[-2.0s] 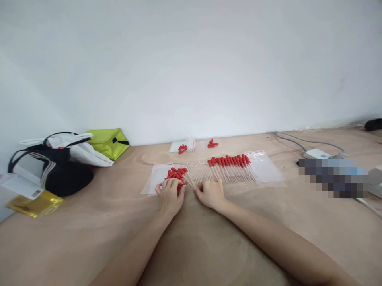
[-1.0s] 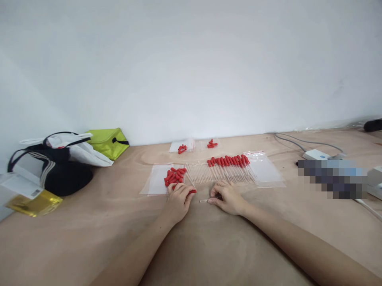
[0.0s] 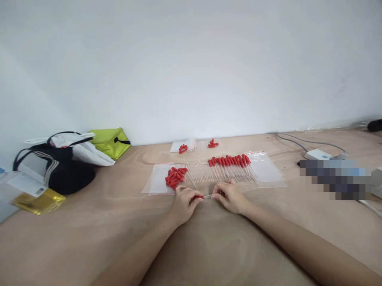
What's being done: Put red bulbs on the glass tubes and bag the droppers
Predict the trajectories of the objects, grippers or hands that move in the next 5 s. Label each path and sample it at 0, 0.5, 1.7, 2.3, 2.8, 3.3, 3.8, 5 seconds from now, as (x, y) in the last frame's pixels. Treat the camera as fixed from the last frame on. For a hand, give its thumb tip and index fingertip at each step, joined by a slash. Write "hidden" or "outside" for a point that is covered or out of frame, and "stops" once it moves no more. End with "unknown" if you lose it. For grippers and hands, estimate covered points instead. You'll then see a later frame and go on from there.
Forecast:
red rubber bulb: (199, 197) (199, 200) (214, 160) hidden hidden hidden hidden hidden
red rubber bulb: hidden hidden hidden (175, 187) (193, 196) (197, 189) (199, 190) (203, 198)
clear glass tube: hidden hidden hidden (191, 180) (212, 192) (213, 188) (211, 189) (211, 197)
left hand: (202, 197)/(202, 199) (204, 200)/(203, 202) (184, 186)/(184, 183) (178, 187)/(177, 188) (188, 200)/(194, 198) (199, 191)/(200, 191) (200, 191)/(203, 189) (205, 199)/(207, 199)
right hand: (212, 195)/(215, 197) (212, 197)/(213, 201) (219, 164)/(219, 165) (193, 185)/(197, 187) (215, 196)/(218, 192) (216, 189)/(215, 189) (214, 190)/(210, 190) (212, 195)/(210, 199)

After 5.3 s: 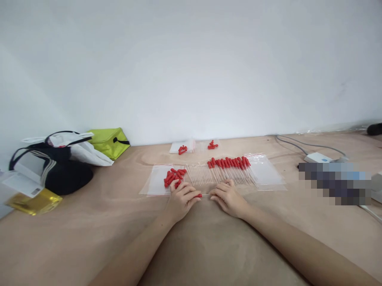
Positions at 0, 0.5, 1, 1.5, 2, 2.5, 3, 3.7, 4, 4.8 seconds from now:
red rubber bulb: (198, 195) (198, 198) (203, 190) (217, 162) hidden hidden hidden hidden hidden hidden
red rubber bulb: hidden hidden hidden hidden hidden (192, 193) (198, 196) (200, 196) (199, 194) (201, 202)
clear glass tube: hidden hidden hidden hidden hidden hidden (222, 189) (213, 195) (213, 193) (213, 200)
left hand: (201, 197)/(202, 194) (201, 199)/(203, 200) (197, 197)/(201, 190) (196, 201)/(201, 196) (185, 188)/(187, 185) (192, 196)/(195, 192) (197, 199)/(202, 191) (201, 196)/(203, 197) (202, 195)/(203, 197) (205, 202)/(205, 203)
right hand: (212, 196)/(209, 197) (211, 197)/(211, 200) (216, 189)/(217, 191) (221, 167)/(221, 167) (211, 172)/(214, 175) (211, 172)/(214, 175) (230, 192)/(222, 190) (218, 195)/(214, 196) (218, 195)/(212, 195) (216, 199)/(214, 204)

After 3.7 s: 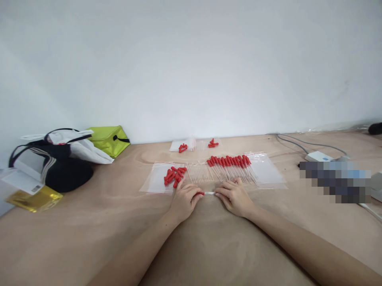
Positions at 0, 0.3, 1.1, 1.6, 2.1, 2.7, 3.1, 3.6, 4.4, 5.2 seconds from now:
red rubber bulb: (200, 194) (199, 192) (201, 200) (200, 195) (243, 164) hidden hidden hidden hidden hidden
red rubber bulb: hidden hidden hidden hidden hidden (176, 184) (175, 183) (192, 186) (201, 192) (201, 196)
clear glass tube: hidden hidden hidden hidden hidden hidden hidden (224, 180) (215, 191) (213, 195)
left hand: (202, 194)/(204, 195) (202, 193)/(203, 195) (205, 200)/(205, 201) (202, 196)/(203, 195) (199, 196)/(201, 193) (181, 183)/(177, 182) (178, 182)/(176, 181) (190, 188)/(193, 182) (203, 194)/(205, 194) (203, 197)/(204, 200)
right hand: (218, 193)/(215, 194) (218, 193)/(212, 193) (217, 197)/(214, 202) (212, 196)/(212, 199) (241, 166)/(241, 165) (211, 171)/(213, 172) (214, 168)/(213, 169) (230, 184)/(221, 180) (221, 190)/(216, 192) (220, 195)/(214, 197)

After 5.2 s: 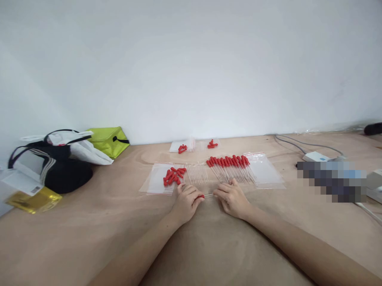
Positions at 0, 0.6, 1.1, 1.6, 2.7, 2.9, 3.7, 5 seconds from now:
red rubber bulb: (201, 196) (200, 195) (239, 165) hidden hidden hidden hidden hidden
red rubber bulb: hidden hidden hidden (176, 181) (195, 191) (201, 193) (201, 197) (210, 172)
clear glass tube: hidden hidden hidden hidden (215, 184) (217, 192) (212, 195) (222, 179)
left hand: (203, 197)/(204, 200) (202, 196)/(204, 195) (197, 196)/(198, 192) (182, 182)/(180, 182) (195, 192)/(195, 191) (202, 195)/(205, 191) (204, 197)/(205, 200) (196, 195)/(196, 185)
right hand: (219, 195)/(214, 197) (212, 196)/(212, 199) (237, 166)/(237, 166) (215, 171)/(217, 174) (222, 186)/(217, 187) (230, 194)/(217, 189) (221, 195)/(215, 196) (223, 180)/(222, 183)

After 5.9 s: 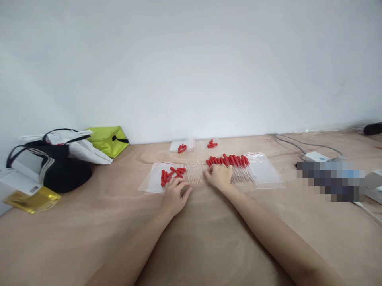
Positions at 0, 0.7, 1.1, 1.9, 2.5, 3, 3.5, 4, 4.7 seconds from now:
red rubber bulb: hidden (175, 179) (203, 197) (202, 197) (201, 198) (200, 198) (197, 196) (198, 198) (197, 191)
clear glass tube: hidden hidden (220, 190) (213, 195) (213, 196) (212, 195) (210, 196) (211, 197) (207, 195)
left hand: (189, 188)/(190, 186) (179, 180)/(179, 179) (202, 199)/(205, 195) (202, 197)/(205, 199) (202, 199)/(205, 202) (201, 199)/(204, 202) (202, 198)/(203, 199) (203, 199)/(202, 202) (198, 192)/(199, 189)
right hand: (208, 170)/(211, 173) (220, 176)/(217, 177) (227, 192)/(218, 191) (218, 194)/(212, 196) (217, 195)/(212, 197) (216, 194)/(213, 198) (215, 195)/(212, 199) (215, 196)/(212, 200) (209, 195)/(210, 198)

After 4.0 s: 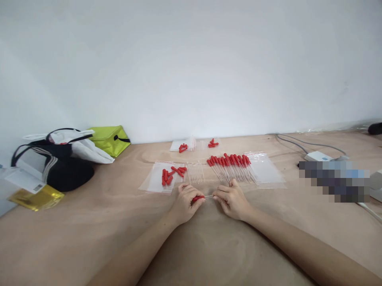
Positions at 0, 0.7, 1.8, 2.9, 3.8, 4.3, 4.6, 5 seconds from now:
red rubber bulb: hidden hidden hidden hidden (180, 173) (196, 187) (197, 185) (200, 191)
clear glass tube: hidden hidden hidden (218, 180) (216, 179) (210, 185) (210, 186) (211, 189)
pile of red rubber bulbs: (174, 175) (174, 175) (174, 173) (182, 172) stops
left hand: (204, 198)/(203, 201) (198, 191)/(199, 188) (177, 177)/(173, 174) (177, 174)/(176, 168) (184, 174)/(183, 171) (200, 189)/(198, 182) (200, 188)/(202, 185) (203, 192)/(205, 193)
right hand: (216, 196)/(213, 199) (209, 195)/(210, 198) (203, 170)/(208, 174) (221, 180)/(223, 182) (222, 183)/(216, 181) (215, 188)/(212, 189) stops

